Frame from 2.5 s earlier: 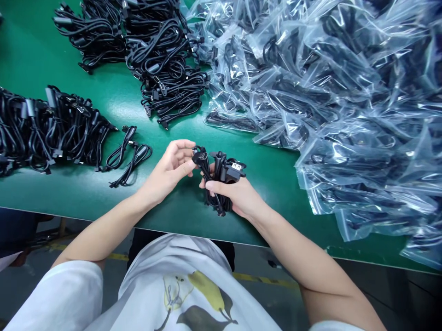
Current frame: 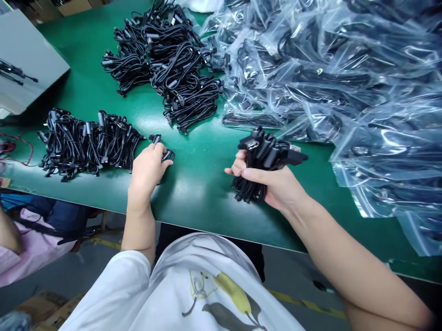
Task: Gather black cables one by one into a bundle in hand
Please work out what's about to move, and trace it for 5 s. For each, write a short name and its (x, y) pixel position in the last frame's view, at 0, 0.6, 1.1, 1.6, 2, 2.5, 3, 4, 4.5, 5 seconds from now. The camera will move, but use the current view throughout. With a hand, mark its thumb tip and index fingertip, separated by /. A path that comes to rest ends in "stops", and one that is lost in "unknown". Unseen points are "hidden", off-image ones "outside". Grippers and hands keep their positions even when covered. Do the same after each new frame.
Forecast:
bundle of black cables: (261, 164) (249, 170) (237, 182) (239, 181) (238, 180) (239, 179) (241, 180) (277, 157) (248, 151) (147, 48)
coiled black USB cable: (164, 161) (171, 156) (209, 173) (213, 176) (213, 177) (215, 180) (219, 188) (249, 159) hidden hidden
coiled black USB cable: (153, 142) (153, 142) (153, 142) (153, 142) (153, 142) (153, 142) (153, 142) (153, 142) (142, 146) (127, 145)
left hand: (169, 161)/(165, 155) (172, 155)/(171, 151) (208, 158)/(203, 153) (207, 161)/(201, 160) (201, 163)/(204, 155) (206, 160)/(206, 146) (209, 165)/(208, 153) (234, 198)/(227, 196) (168, 154)/(161, 144) (153, 156)/(162, 151)
right hand: (239, 172)/(241, 158) (232, 170)/(235, 165) (218, 190)/(220, 182) (219, 187)/(221, 184) (219, 186)/(221, 181) (219, 187)/(222, 182) (221, 184)/(221, 178) (251, 161)/(257, 155) (230, 157)/(236, 150) (158, 58)/(150, 36)

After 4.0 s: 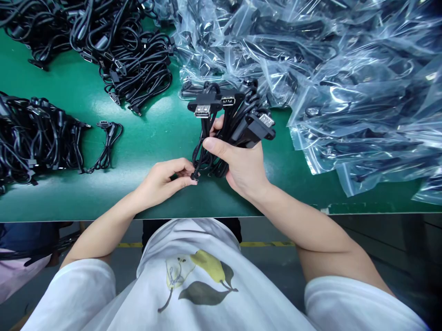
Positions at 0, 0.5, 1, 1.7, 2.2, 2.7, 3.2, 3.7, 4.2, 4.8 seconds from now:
bundle of black cables: (230, 129) (204, 126) outside hidden hidden hidden hidden hidden hidden hidden
coiled black USB cable: (106, 146) (103, 136) (106, 137) (139, 143) (191, 137) (186, 143) (191, 140) (186, 131) (191, 147) (200, 147)
left hand: (198, 181)/(191, 180) (119, 144)/(107, 132) (102, 149)/(114, 141) (125, 143)/(133, 130) (183, 122)/(181, 128) (173, 128)/(175, 118) (170, 133)/(180, 117) (166, 136)/(168, 94) (167, 129)/(178, 107) (180, 136)/(190, 121)
right hand: (202, 138)/(211, 129) (185, 136)/(193, 126) outside (150, 174)/(153, 162) (191, 155)/(188, 152) (186, 153)/(193, 166) (198, 149)/(196, 152) (200, 146)/(196, 144) (186, 165)/(185, 165) (194, 146)/(196, 148)

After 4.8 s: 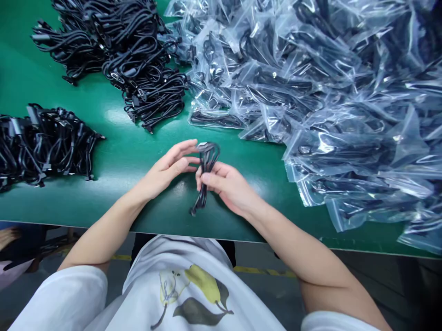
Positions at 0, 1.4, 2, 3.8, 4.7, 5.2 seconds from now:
coiled black USB cable: (205, 175) (240, 153) (245, 167) (232, 171) (218, 187) (214, 178)
left hand: (189, 162)/(198, 149) (211, 193)/(200, 187) (209, 191)/(201, 184) (209, 184)/(205, 172) (192, 163)/(187, 156) (195, 164)/(189, 163)
right hand: (201, 174)/(201, 174) (225, 156)/(236, 154) (220, 176)/(233, 175) (199, 176)/(192, 160) (191, 183)/(188, 190) (193, 180)/(198, 191)

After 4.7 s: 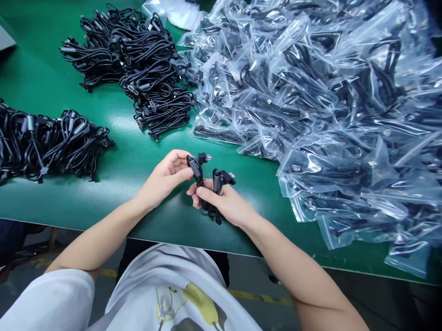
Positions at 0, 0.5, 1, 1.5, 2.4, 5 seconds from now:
coiled black USB cable: (218, 193) (214, 186) (220, 191) (219, 194) (251, 177) (227, 183)
coiled black USB cable: (199, 179) (199, 175) (200, 181) (199, 185) (233, 168) (221, 183)
left hand: (196, 168)/(192, 162) (199, 170)/(192, 169) (201, 172)/(195, 172) (192, 164)/(195, 165) (214, 203)/(205, 173) (110, 137)/(105, 128)
right hand: (194, 187)/(189, 195) (194, 186)/(197, 197) (197, 181)/(191, 186) (194, 185)/(195, 199) (233, 162)/(238, 154) (204, 177)/(205, 174)

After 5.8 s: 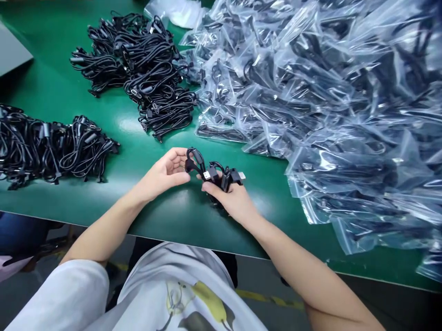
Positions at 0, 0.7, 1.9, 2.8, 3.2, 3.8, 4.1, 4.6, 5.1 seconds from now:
coiled black USB cable: (229, 182) (212, 200) (221, 194) (225, 193) (231, 189) (242, 182) (244, 180) (255, 179) (260, 177)
coiled black USB cable: (215, 180) (200, 192) (206, 191) (213, 193) (218, 189) (231, 177) (235, 174) (245, 177) (249, 177)
coiled black USB cable: (198, 166) (189, 172) (188, 176) (197, 188) (204, 181) (218, 169) (223, 167) (233, 165) (236, 163)
left hand: (193, 177)/(191, 157) (191, 170)/(184, 162) (191, 171)/(182, 168) (185, 166)/(191, 169) (191, 173)/(190, 164) (205, 200)/(201, 190) (208, 200)/(202, 196) (206, 190)/(203, 190) (204, 191)/(203, 188)
right hand: (200, 183)/(199, 185) (207, 192)/(198, 181) (204, 195)/(204, 200) (198, 192)/(193, 193) (204, 183)/(197, 183) (218, 172)/(211, 164) (224, 166)/(216, 159) (230, 174)/(224, 163) (230, 171)/(226, 162)

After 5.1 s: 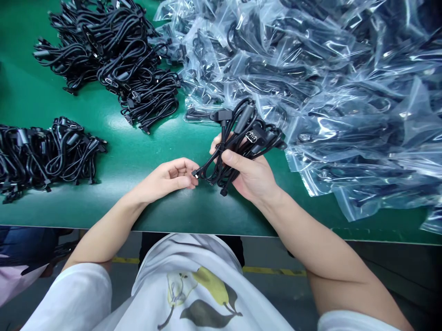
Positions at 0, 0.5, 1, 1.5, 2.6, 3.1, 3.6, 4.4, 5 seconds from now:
coiled black USB cable: (241, 154) (241, 163) hidden hidden hidden hidden hidden hidden hidden
coiled black USB cable: (227, 143) (224, 153) (229, 165) (229, 164) hidden hidden hidden hidden hidden
coiled black USB cable: hidden hidden hidden hidden (187, 174) (190, 192) (193, 186) hidden hidden
coiled black USB cable: hidden hidden hidden hidden hidden hidden (32, 156) (177, 166) (178, 169)
left hand: (195, 177)/(197, 175) (195, 170)/(199, 177) (193, 170)/(196, 178) (193, 173)/(195, 180) (183, 166)/(173, 153) (178, 179)/(184, 165) (61, 155)/(58, 154) (172, 155)/(169, 154) (172, 156)/(168, 150)
right hand: (219, 152)/(215, 143) (220, 164)/(215, 155) (220, 185)/(213, 181) (221, 185)/(207, 181) (186, 189)/(184, 176) (186, 201)/(180, 195) (183, 194)/(191, 188) (190, 188)/(197, 188) (189, 185)/(194, 186)

